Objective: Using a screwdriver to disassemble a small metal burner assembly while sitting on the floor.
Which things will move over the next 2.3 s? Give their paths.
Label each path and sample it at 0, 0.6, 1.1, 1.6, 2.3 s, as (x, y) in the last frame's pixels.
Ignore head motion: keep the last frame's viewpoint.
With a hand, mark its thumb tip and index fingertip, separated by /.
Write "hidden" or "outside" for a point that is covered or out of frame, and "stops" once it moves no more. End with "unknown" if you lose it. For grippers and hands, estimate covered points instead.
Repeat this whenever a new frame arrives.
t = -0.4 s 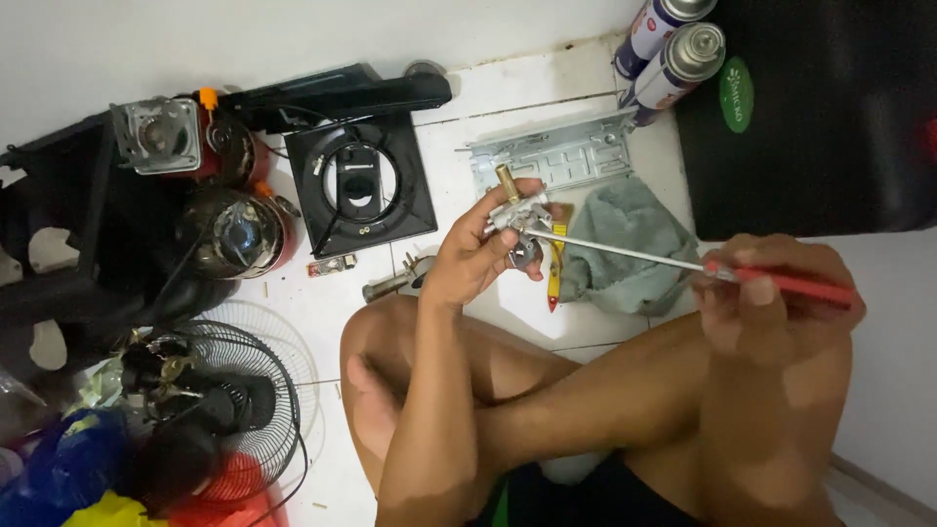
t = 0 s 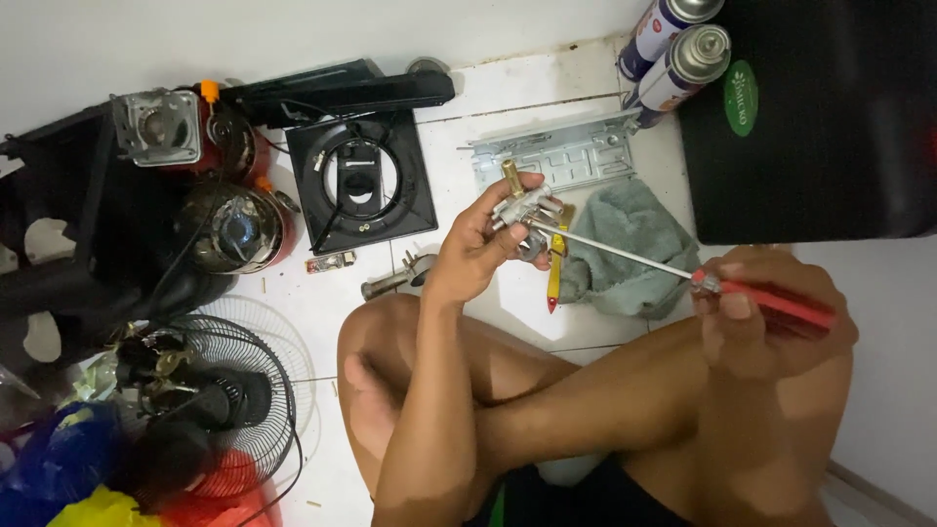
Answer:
small metal burner valve assembly: (524, 212) (520, 206) (500, 197) (495, 200) (470, 201)
red-handled screwdriver: (694, 277) (679, 266) (651, 248) (639, 247) (589, 269)
left hand: (529, 233)/(537, 179) (528, 230)/(529, 173) (509, 219)/(498, 160) (501, 221)/(493, 162) (437, 177)/(479, 166)
right hand: (732, 290)/(741, 269) (705, 287)/(718, 257) (670, 244)/(673, 241) (657, 262)/(654, 243) (607, 288)/(598, 268)

